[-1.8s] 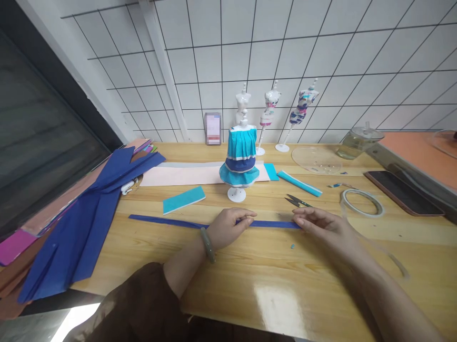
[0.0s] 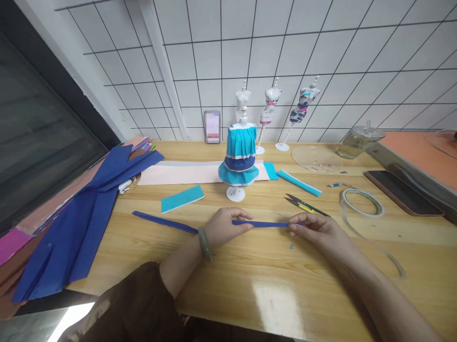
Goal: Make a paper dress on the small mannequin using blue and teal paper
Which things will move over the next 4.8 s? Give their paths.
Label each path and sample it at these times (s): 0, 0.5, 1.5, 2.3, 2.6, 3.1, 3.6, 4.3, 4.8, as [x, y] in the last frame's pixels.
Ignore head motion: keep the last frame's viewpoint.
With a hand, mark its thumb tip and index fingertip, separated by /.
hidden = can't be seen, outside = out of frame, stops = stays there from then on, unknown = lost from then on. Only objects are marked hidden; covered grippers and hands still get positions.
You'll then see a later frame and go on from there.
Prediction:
long narrow dark blue paper strip: [196, 231] [192, 233] [191, 229] [188, 226] [192, 226] [192, 226] [197, 223] [207, 230] [198, 221]
left hand: [254, 226]/[252, 221] [254, 224]/[249, 224] [251, 221]/[250, 221] [250, 228]/[251, 225] [253, 229]/[253, 229] [248, 222]/[249, 209] [243, 219]/[248, 206] [260, 236]/[259, 228] [241, 218]/[241, 221]
right hand: [290, 226]/[288, 226] [293, 225]/[291, 224] [299, 225]/[296, 226] [304, 225]/[298, 228] [293, 224]/[303, 235] [297, 223]/[299, 216] [290, 225]/[284, 224] [282, 230]/[275, 231] [306, 197]/[305, 193]

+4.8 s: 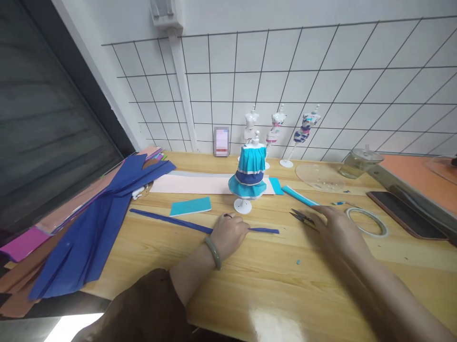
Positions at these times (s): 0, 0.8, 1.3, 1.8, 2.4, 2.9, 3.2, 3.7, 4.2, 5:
long narrow dark blue paper strip: [208, 230] [198, 234] stops
teal paper rectangle with taped edge: [303, 199] [272, 237] [270, 232] [266, 228] [262, 225] [265, 241] [260, 260] [262, 244] [262, 248] [266, 284]
left hand: [249, 230]/[248, 232] [261, 250]/[255, 202] [255, 224]/[251, 226] [256, 232]/[250, 223] [250, 222]/[246, 219] [247, 213]/[250, 225] [263, 238]/[261, 249] [262, 239]/[256, 238] [263, 241]/[257, 240] [257, 260]/[260, 262]
right hand: [310, 213]/[309, 209] [290, 241]/[279, 240] [286, 228]/[271, 221] [279, 231]/[281, 237] [279, 244]/[273, 214] [286, 227]/[292, 247] [276, 236]/[288, 256] [283, 220]/[280, 216] [284, 226]/[277, 223] [268, 262]/[253, 254]

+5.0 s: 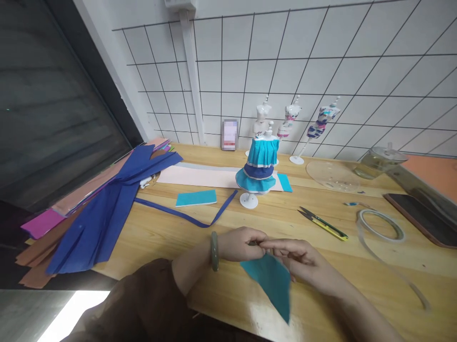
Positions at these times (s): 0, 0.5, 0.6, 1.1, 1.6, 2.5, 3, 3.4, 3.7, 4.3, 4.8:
teal paper rectangle with taped edge: [272, 278] [265, 243] [264, 240] [263, 238] [282, 267] [285, 269] [265, 265] [271, 270] [284, 267] [269, 242] [267, 230]
left hand: [262, 254]/[265, 257] [263, 231]/[256, 232] [263, 227]/[255, 228] [262, 227]/[255, 229] [277, 252]/[273, 256] [268, 248]/[274, 251] [268, 253]/[271, 256] [268, 252]/[271, 252] [270, 249]/[271, 250] [262, 232]/[264, 227] [259, 219]/[255, 209]
right hand: [275, 258]/[259, 249] [297, 217]/[291, 210] [292, 219]/[291, 211] [292, 224]/[286, 215] [284, 223]/[276, 217] [281, 226]/[270, 220] [277, 230]/[266, 224] [276, 231]/[267, 221] [278, 230]/[267, 221] [282, 226]/[278, 217] [284, 229]/[280, 220]

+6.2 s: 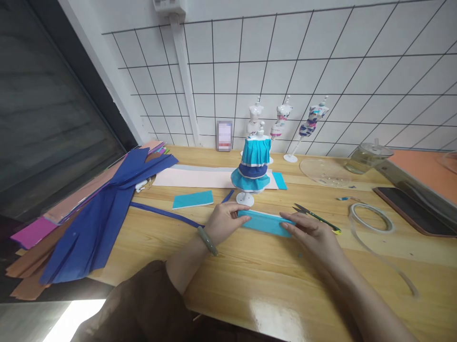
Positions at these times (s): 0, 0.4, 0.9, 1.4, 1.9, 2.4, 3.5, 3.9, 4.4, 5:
right hand: [282, 224]/[279, 217] [282, 223]/[278, 219] [293, 223]/[287, 216] [295, 223]/[289, 216] [294, 224]/[290, 212] [294, 223]/[288, 217] [291, 222]/[288, 221] [288, 221]/[287, 219] [288, 222]/[286, 218] [285, 220]/[284, 220]

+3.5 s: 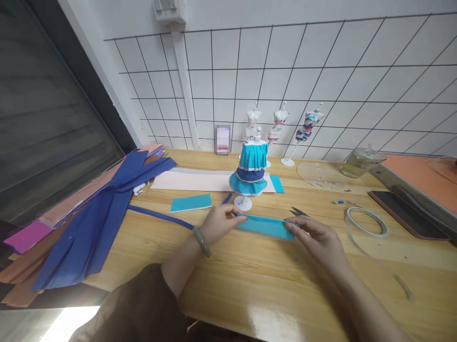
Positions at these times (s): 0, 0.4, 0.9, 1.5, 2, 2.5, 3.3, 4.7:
teal paper rectangle with taped edge: [265, 226] [265, 228] [264, 227] [261, 226] [261, 204] [256, 187] [370, 283] [289, 230]
left hand: [248, 218]/[243, 218] [250, 217]/[241, 216] [250, 222]/[246, 214] [248, 218]/[244, 213] [238, 197]/[236, 195] [236, 178]/[232, 175] [319, 266]/[322, 222] [269, 217]/[262, 225]
right hand: [287, 225]/[285, 224] [285, 224]/[284, 223] [285, 226]/[283, 221] [282, 223]/[281, 224] [288, 198]/[284, 197] [288, 180]/[285, 170] unknown

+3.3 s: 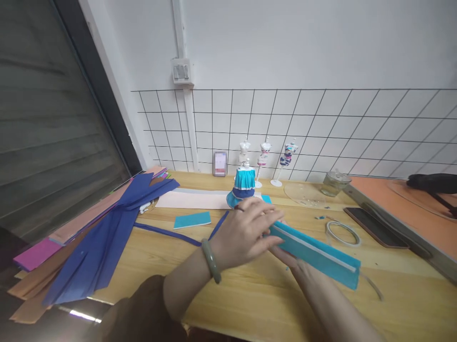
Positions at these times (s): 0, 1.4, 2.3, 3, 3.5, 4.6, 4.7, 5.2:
teal paper rectangle with taped edge: [313, 254] [273, 233] [263, 267] [252, 236] [247, 216] [244, 169] stops
left hand: [286, 248]/[287, 220] [257, 223]/[254, 231] [257, 226]/[255, 230] [267, 271]/[257, 231] [228, 221]/[237, 218] [237, 166]/[238, 168] stops

